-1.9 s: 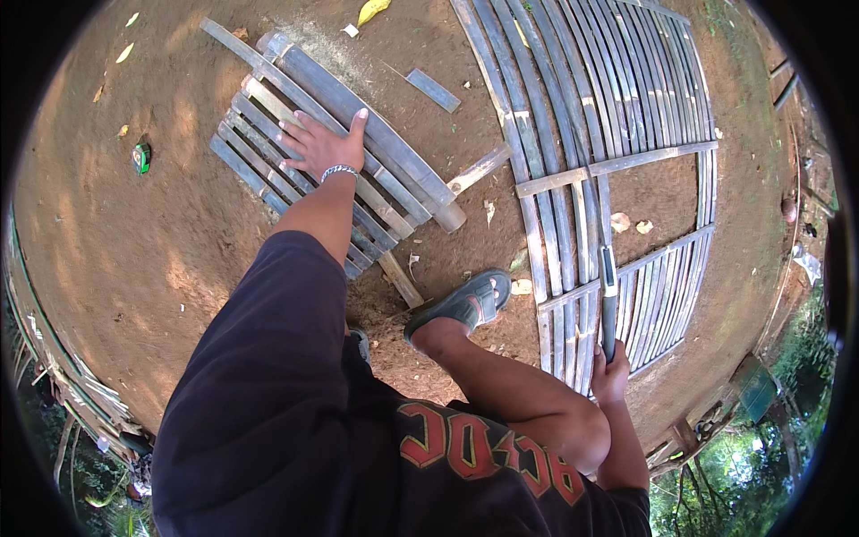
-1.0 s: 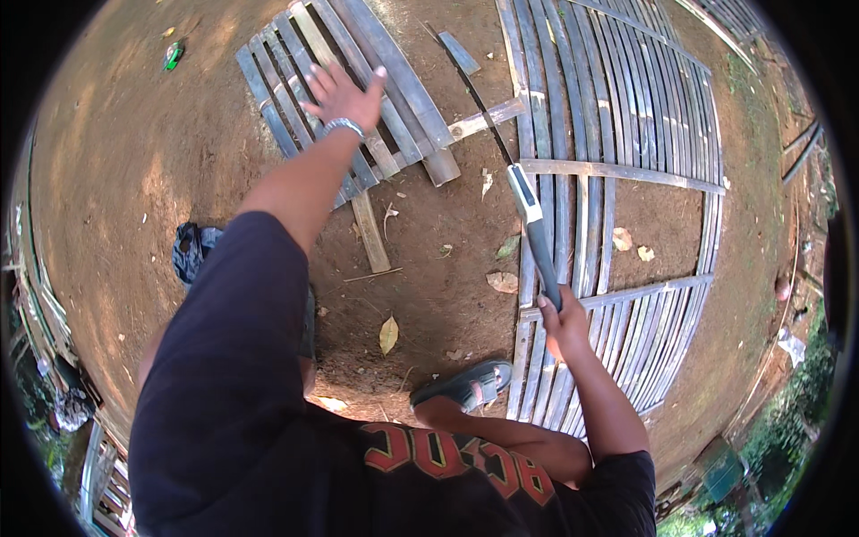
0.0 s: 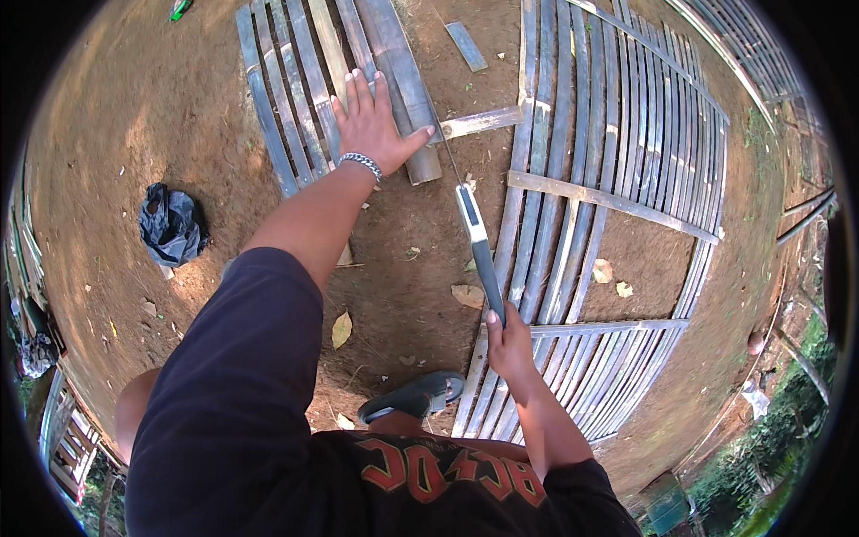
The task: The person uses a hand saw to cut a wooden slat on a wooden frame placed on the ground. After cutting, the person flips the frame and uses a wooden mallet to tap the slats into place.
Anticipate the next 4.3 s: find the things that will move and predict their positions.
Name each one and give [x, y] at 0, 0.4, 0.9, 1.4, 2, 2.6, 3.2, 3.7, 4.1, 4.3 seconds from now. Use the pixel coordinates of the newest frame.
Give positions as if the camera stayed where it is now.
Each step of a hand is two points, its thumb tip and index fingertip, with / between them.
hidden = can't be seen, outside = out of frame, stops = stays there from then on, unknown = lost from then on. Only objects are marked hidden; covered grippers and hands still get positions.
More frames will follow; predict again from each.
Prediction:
hand saw with grey and white handle: [470, 212] [465, 189] [456, 152] [487, 262] [461, 146] [482, 242] [478, 234] [468, 238] [454, 192] [465, 250]
right hand: [487, 311]/[495, 299] [486, 281]/[496, 275] [479, 269]/[490, 267] [491, 329]/[501, 320] [475, 269]/[486, 267] [490, 318]/[499, 309] [485, 322]/[497, 314] [479, 307]/[491, 308] [474, 299]/[485, 299] [472, 317]/[483, 316]

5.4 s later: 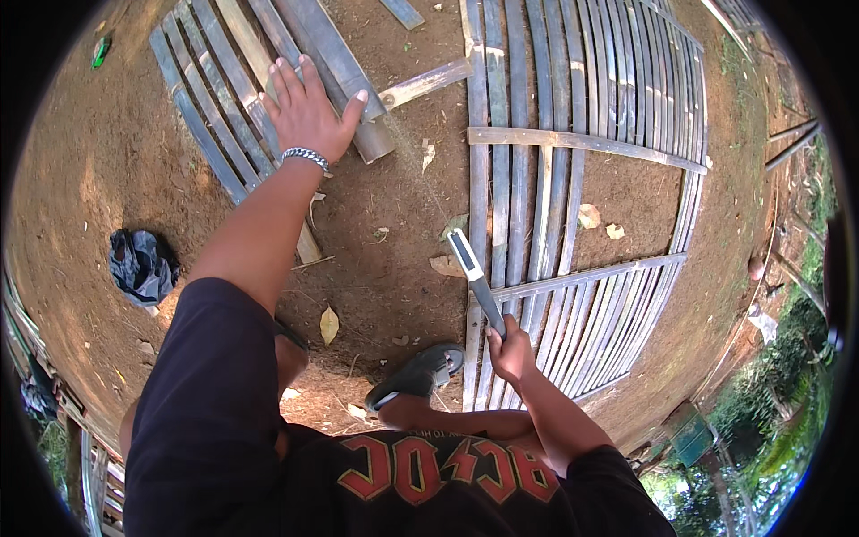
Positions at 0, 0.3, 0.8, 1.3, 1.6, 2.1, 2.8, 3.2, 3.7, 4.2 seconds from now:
hand saw with grey and white handle: [464, 254] [431, 196] [447, 222] [495, 214] [508, 181] [550, 181] [486, 98] [509, 181] [473, 206] [411, 159]
small bamboo slat panel: [262, 81] [264, 80] [269, 79] [273, 79] [272, 64] [261, 56] [170, 62] [184, 42] [280, 57] [277, 58]
right hand: [478, 312]/[488, 302] [459, 289]/[472, 280] [464, 293]/[477, 284] [492, 297]/[496, 293] [502, 276]/[509, 273] [525, 287]/[533, 287] [461, 238]/[470, 236] [478, 294]/[483, 294] [439, 311]/[453, 309] [400, 279]/[415, 279]

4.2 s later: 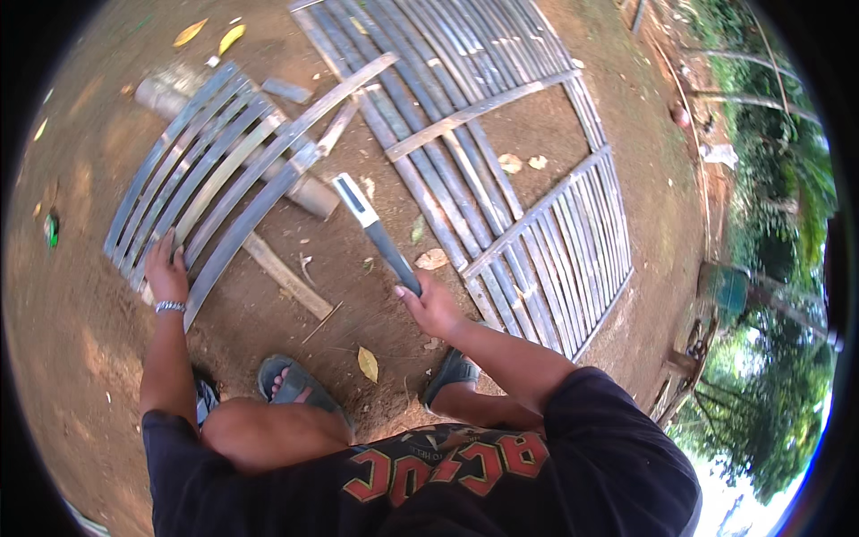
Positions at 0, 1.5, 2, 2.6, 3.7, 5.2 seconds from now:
hand saw with grey and white handle: [354, 200] [367, 194] [367, 190] [358, 178] [365, 184] [396, 203]
left hand: [176, 250]/[171, 230] [291, 131]/[243, 113] unknown
right hand: [397, 290]/[408, 286] [429, 268]/[426, 251] [432, 260]/[429, 240] [421, 250]/[420, 233] [421, 254]/[423, 238] [433, 260]/[438, 249]

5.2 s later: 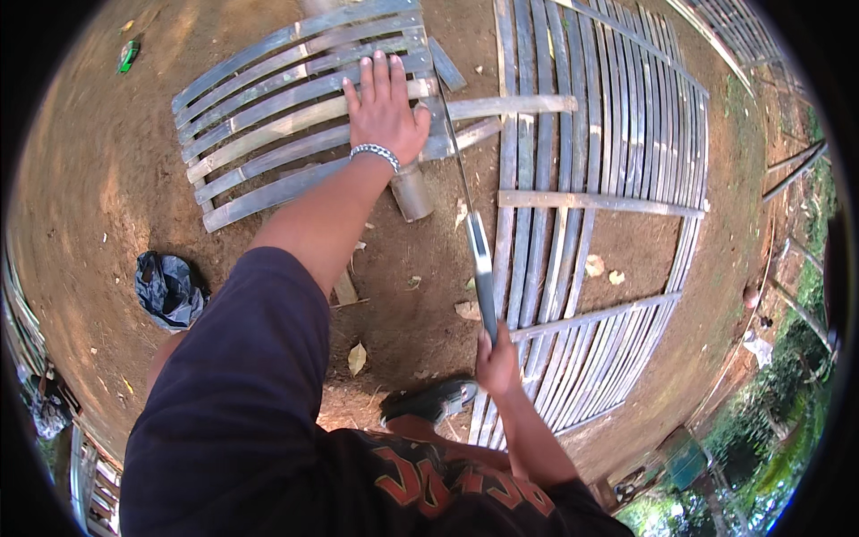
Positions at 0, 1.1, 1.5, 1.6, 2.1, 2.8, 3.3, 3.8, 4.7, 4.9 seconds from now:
hand saw with grey and white handle: [478, 242] [461, 257] [449, 241] [437, 168] [436, 209] [468, 267] [416, 311] [399, 289] [405, 306] [405, 306]
small bamboo slat panel: [303, 110] [314, 99] [323, 95] [328, 91] [329, 95] [322, 94] [318, 98] [288, 110] [665, 269] [630, 261]
left hand: [415, 104]/[389, 58] [408, 111]/[381, 62] [405, 111]/[379, 63] [408, 112]/[382, 63] [400, 106]/[375, 59] [407, 105]/[379, 57] [324, 97]/[310, 65] [293, 102]/[277, 85] [607, 316]/[626, 274] [459, 298]/[460, 271]
right hand: [476, 318]/[487, 307] [465, 330]/[477, 316] [457, 318]/[473, 303] [451, 290]/[468, 278] [448, 308]/[464, 296] [442, 346]/[457, 336] [400, 385]/[419, 379] [373, 355]/[404, 330] [644, 317]/[634, 316] [615, 297]/[606, 296]

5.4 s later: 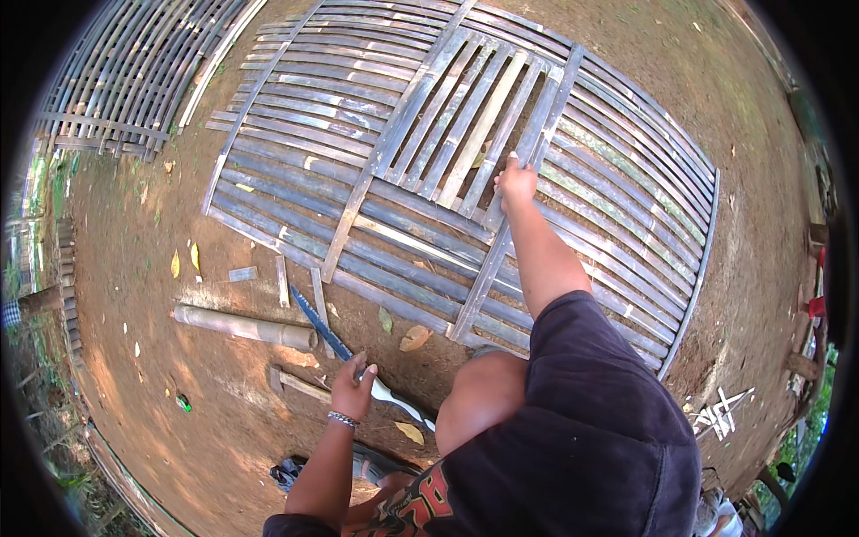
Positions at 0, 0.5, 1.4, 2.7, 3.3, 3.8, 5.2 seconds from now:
left hand: [372, 370]/[361, 357] [371, 378]/[363, 368] [368, 383]/[359, 375] [350, 386]/[341, 381] [365, 379]/[356, 373] [375, 400]/[369, 397] [326, 320]/[322, 316]
right hand: [509, 153]/[521, 164] [504, 161]/[532, 165] [429, 201]/[421, 169] [432, 201]/[423, 171] [414, 151]/[420, 123] [357, 154]/[355, 127] [523, 189]/[534, 169]

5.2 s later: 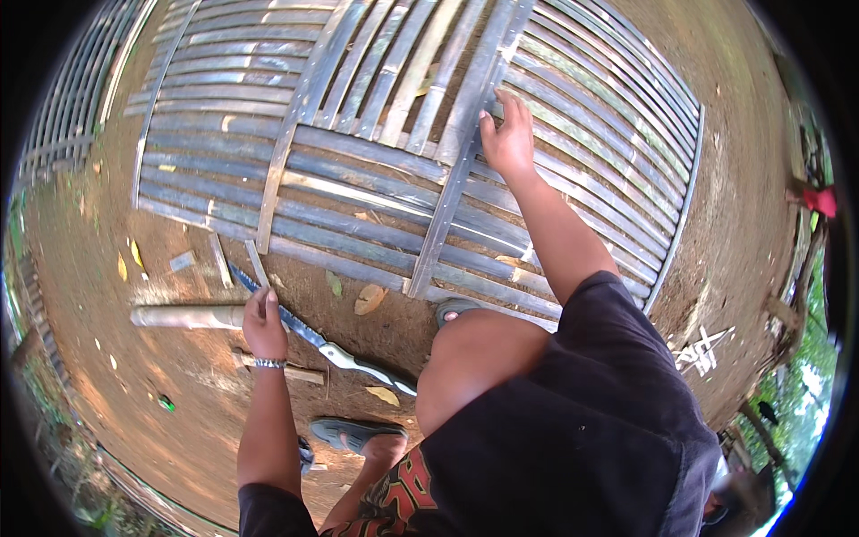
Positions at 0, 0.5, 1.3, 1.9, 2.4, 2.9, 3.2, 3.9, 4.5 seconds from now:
small bamboo slat panel: [403, 70] [436, 55] [436, 27] [419, 19] [411, 7] [405, 11] [395, 22] [397, 43] [381, 49]
left hand: [272, 293]/[269, 288] [313, 217]/[300, 209] [280, 233]/[267, 224] [345, 106]/[306, 93] [343, 122]/[296, 117] [346, 131]/[292, 130] [389, 151]/[358, 165] [395, 144]/[368, 158] [395, 144]/[378, 149]
right hand: [481, 116]/[494, 92] [431, 97]/[444, 65] [424, 110]/[439, 79] [465, 54]/[498, 31] [469, 66]/[501, 40] [474, 52]/[506, 30] outside outside outside

